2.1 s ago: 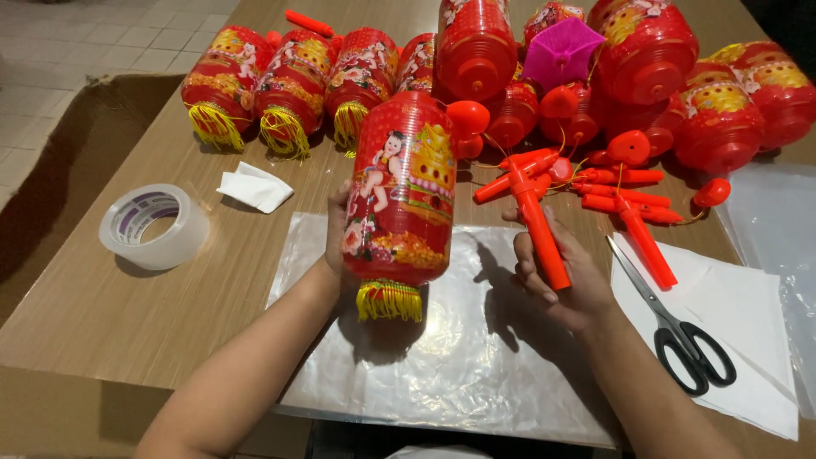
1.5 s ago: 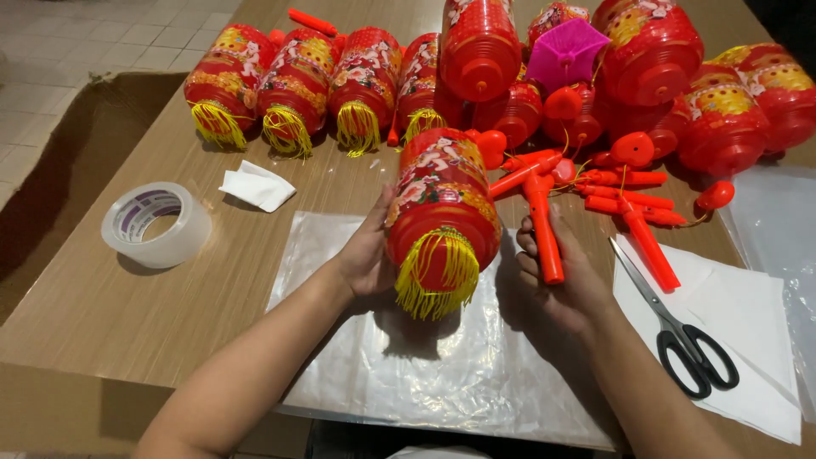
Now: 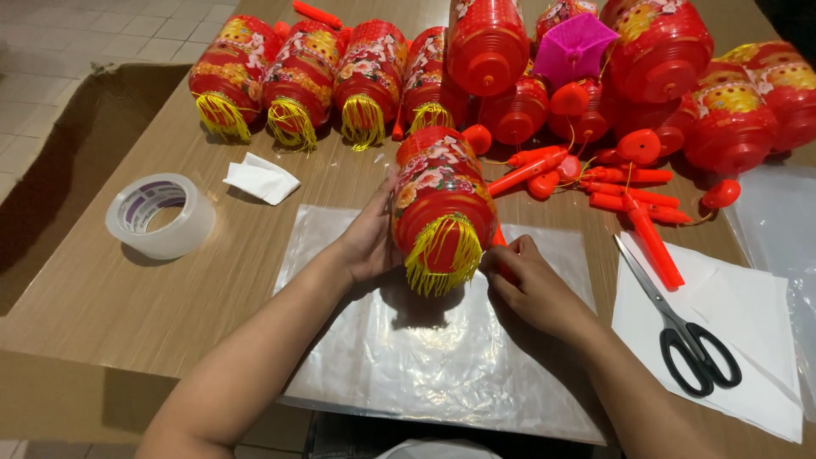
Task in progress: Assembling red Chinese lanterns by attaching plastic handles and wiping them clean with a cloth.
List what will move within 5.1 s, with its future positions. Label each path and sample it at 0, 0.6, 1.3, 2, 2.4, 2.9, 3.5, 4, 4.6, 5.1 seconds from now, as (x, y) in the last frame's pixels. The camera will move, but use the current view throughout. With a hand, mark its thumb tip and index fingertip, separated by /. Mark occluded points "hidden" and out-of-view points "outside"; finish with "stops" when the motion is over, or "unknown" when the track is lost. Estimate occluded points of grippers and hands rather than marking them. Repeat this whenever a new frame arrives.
red lantern with yellow tassel: (441, 204) (455, 222) (476, 222) (477, 212) (473, 214) (513, 212) (486, 225) (493, 205) (458, 223) (460, 219)
red plastic handle tube: (498, 238) (503, 273) (503, 273) (503, 273) (503, 273) (503, 273) (503, 273) (503, 273) (503, 273) (512, 254)
left hand: (394, 170)/(445, 204) (417, 174)/(458, 216) (442, 239)/(457, 198) (482, 343)/(521, 307) (480, 356)/(517, 321) (477, 349)/(519, 310) (459, 287)/(487, 244) (421, 241)/(433, 189) (425, 198)/(451, 204) (430, 215)/(438, 188)
right hand: (493, 278)/(482, 268) (472, 292)/(509, 202) (466, 282)/(529, 201) (464, 289)/(518, 213) (465, 294)/(513, 215) (480, 289)/(578, 187) (466, 289)/(536, 201) (467, 283)/(532, 218) (477, 295)/(524, 202) (503, 265)/(513, 243)

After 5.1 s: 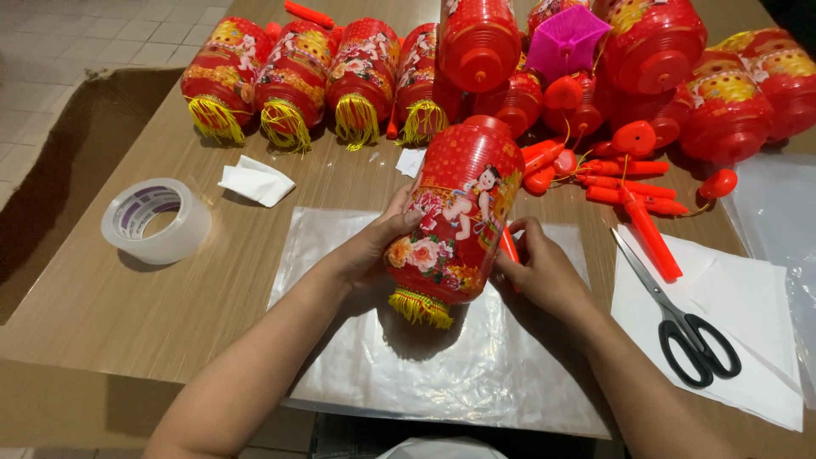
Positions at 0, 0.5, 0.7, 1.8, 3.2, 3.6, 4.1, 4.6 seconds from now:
red lantern with yellow tassel: (455, 214) (411, 187) (389, 200) (327, 167) stops
red plastic handle tube: (509, 249) (529, 233) (522, 239) (488, 267) (481, 249) (477, 251) (479, 240) (482, 242)
red handle cap with heart charm: hidden (493, 112) (476, 132) (428, 205) (412, 197) stops
left hand: (425, 212)/(433, 184) (411, 212)/(379, 148) (397, 227)/(362, 148) (466, 281)/(473, 252) (452, 247)/(449, 235) (450, 246)/(446, 234) (450, 247)/(451, 222) (450, 249)/(451, 230)
right hand: (500, 260)/(509, 238) (523, 233)/(525, 211) (517, 241)/(518, 222) (480, 277)/(476, 265) (477, 268)/(482, 249) (483, 268)/(482, 252) (493, 259)/(496, 238) (491, 260)/(493, 236)

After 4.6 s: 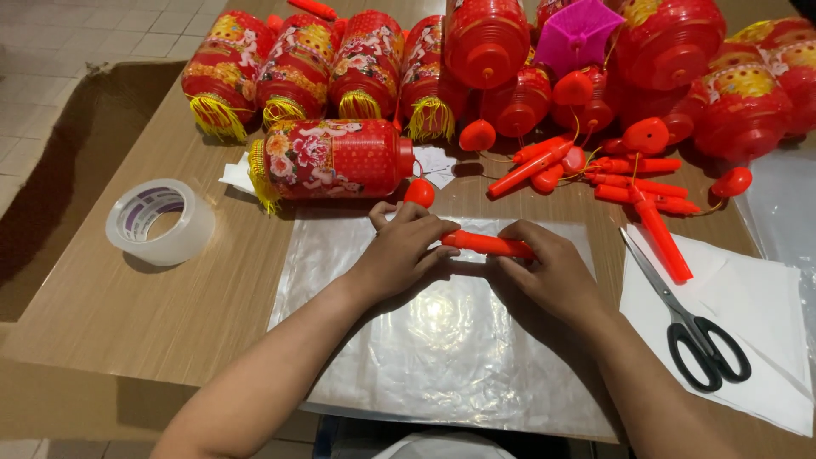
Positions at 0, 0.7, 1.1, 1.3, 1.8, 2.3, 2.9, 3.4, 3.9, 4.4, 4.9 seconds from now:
red plastic handle tube: (488, 244) (485, 245) (482, 248) (494, 243) (502, 237) (501, 233) (501, 234) (516, 225) (589, 193) (618, 188) (659, 196)
red handle cap with heart charm: (420, 194) (419, 206) (418, 204) (426, 218) (425, 221) (435, 291) stops
pair of blue batteries: hidden hidden hidden (458, 238) (471, 241) (459, 247) (452, 247) (456, 247) (463, 231) (493, 188) hidden
left hand: (456, 251)/(456, 232) (458, 244)/(440, 253) (457, 244)/(435, 256) (447, 231)/(428, 251) (463, 266)/(462, 238) (454, 241)/(471, 253) (452, 224)/(477, 249) (456, 239)/(467, 245) (459, 246)/(462, 238) (481, 194)/(492, 185) (587, 189)/(598, 176)
right hand: (497, 262)/(499, 238) (491, 261)/(500, 244) (483, 262)/(480, 247) (495, 259)/(498, 241) (514, 248)/(506, 228) (507, 242)/(502, 228) (503, 243)/(496, 229) (520, 234)/(513, 221) (583, 204)/(591, 183) (609, 201)/(618, 177) (671, 186)/(690, 169)

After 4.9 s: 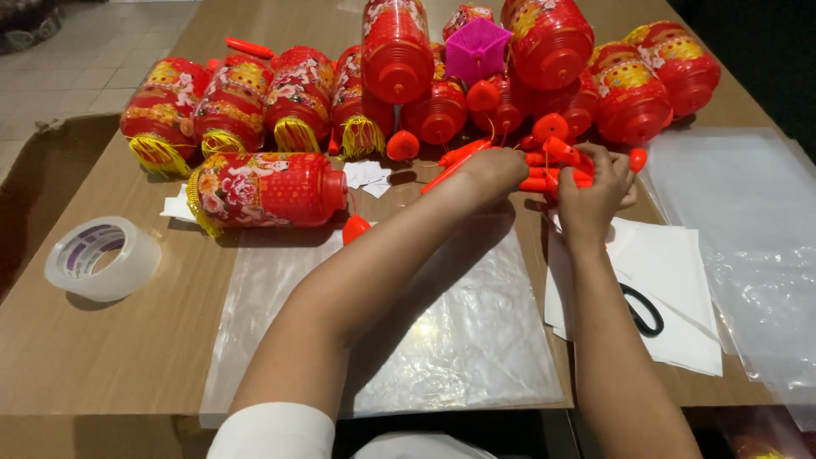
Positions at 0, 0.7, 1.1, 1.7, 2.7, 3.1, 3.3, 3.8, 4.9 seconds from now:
red plastic handle tube: (556, 181) (556, 182) (564, 179) (574, 177) (557, 185) (492, 172) (449, 214) (423, 248) (410, 252)
red handle cap with heart charm: (356, 231) (356, 231) (356, 231) (356, 231) (356, 231) (380, 276) (380, 279) (381, 249) (374, 254)
pair of blue batteries: hidden hidden (527, 193) hidden (506, 193) stops
left hand: (506, 185)/(515, 173) (498, 193)/(510, 182) (506, 201)/(519, 190) (526, 180)/(551, 167) (537, 178)/(538, 159) (376, 288)/(394, 275) (372, 302)/(386, 283) (378, 265)/(381, 244) (381, 267)/(383, 249)
right hand: (564, 171)/(575, 154) (567, 169)/(580, 152) (567, 172)/(578, 155) (572, 171)/(585, 153) (565, 171)/(580, 152) (484, 192)/(490, 164) (446, 228)/(444, 199) (424, 262)/(418, 241) (414, 265)/(411, 244)

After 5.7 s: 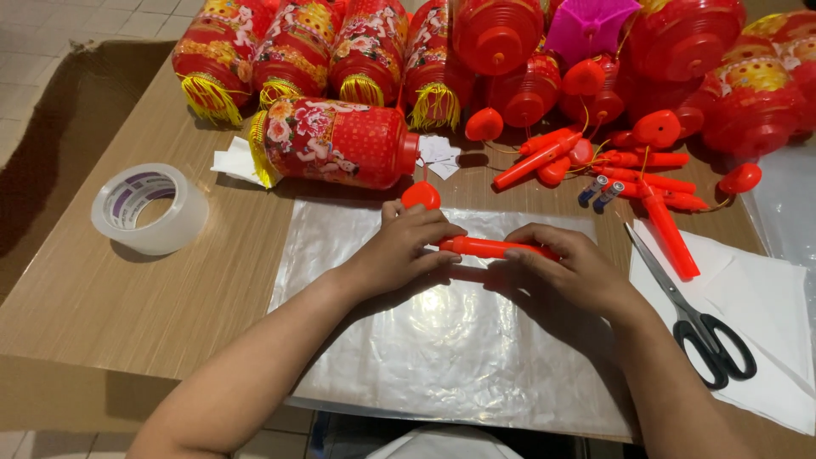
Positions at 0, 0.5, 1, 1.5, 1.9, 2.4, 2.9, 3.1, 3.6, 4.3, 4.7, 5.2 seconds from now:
red plastic handle tube: (497, 249) (500, 246) (504, 243) (502, 239) (501, 251) (500, 246) (497, 244) (497, 240) (501, 246) (494, 254) (487, 257) (525, 237)
red handle cap with heart charm: (440, 237) (440, 238) (439, 234) (439, 231) (443, 239) (442, 237) (440, 234) (438, 234) (440, 238) (435, 240) (422, 208) (456, 204)
left hand: (459, 259)/(462, 236) (459, 260)/(460, 235) (458, 257)/(458, 234) (456, 251)/(453, 234) (460, 261)/(458, 239) (459, 259)/(458, 233) (456, 254)/(457, 229) (456, 254)/(454, 230) (459, 256)/(455, 234) (457, 260)/(452, 242) (461, 265)/(459, 240) (371, 200)/(350, 114)
right hand: (510, 256)/(502, 249) (511, 257)/(508, 250) (512, 262)/(512, 243) (512, 260)/(512, 231) (516, 242)/(513, 260) (521, 241)/(516, 259) (523, 232)/(514, 259) (509, 262)/(508, 236) (514, 250)/(506, 257) (493, 275)/(492, 260) (498, 264)/(485, 269) (544, 244)/(524, 259)

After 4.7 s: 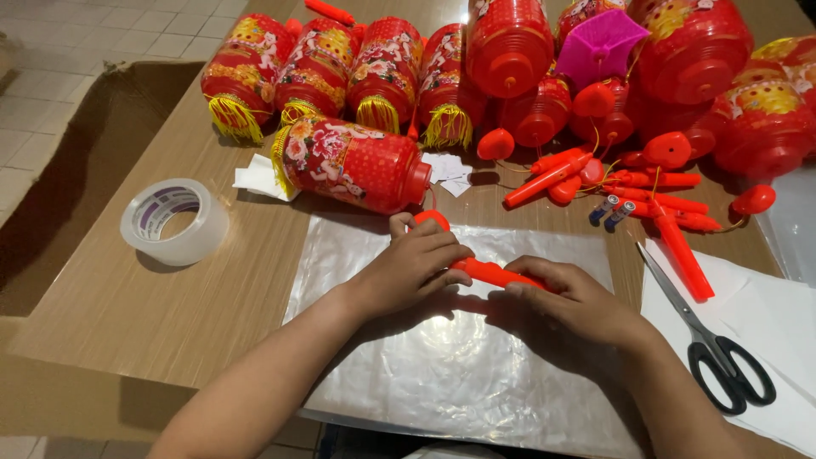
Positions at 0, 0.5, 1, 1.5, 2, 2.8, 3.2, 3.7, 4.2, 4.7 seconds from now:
red lantern with yellow tassel: (351, 164) (362, 170) (369, 172) (409, 172) (462, 284) (465, 282) (465, 282) (465, 282) (458, 285) (451, 273)
red plastic handle tube: (497, 275) (534, 257) (554, 276) (614, 256) (554, 327) stops
red handle cap with heart charm: (433, 226) (467, 223) (472, 222) (549, 128) (517, 229) (524, 251) stops
white wiping cloth: (256, 177) (256, 177) (256, 177) (256, 177) (256, 177) (290, 181) (356, 171) (478, 284) (434, 283) (501, 295)
left hand: (472, 282)/(469, 257) (385, 218)/(366, 136) (368, 222)/(382, 152) (431, 217)/(378, 132) (501, 234)/(452, 224) (290, 182)/(276, 165) (355, 163)/(349, 156) (442, 250)/(441, 235) (430, 270)/(401, 250) (472, 315)/(404, 255)
right hand: (508, 281)/(495, 286) (553, 263)/(534, 277) (560, 261)/(533, 276) (577, 240)/(568, 235) (519, 305)/(529, 307) (536, 255)/(566, 276) (548, 239)/(570, 264) (564, 267)/(570, 262) (470, 325)/(445, 277) (521, 304)/(523, 264)

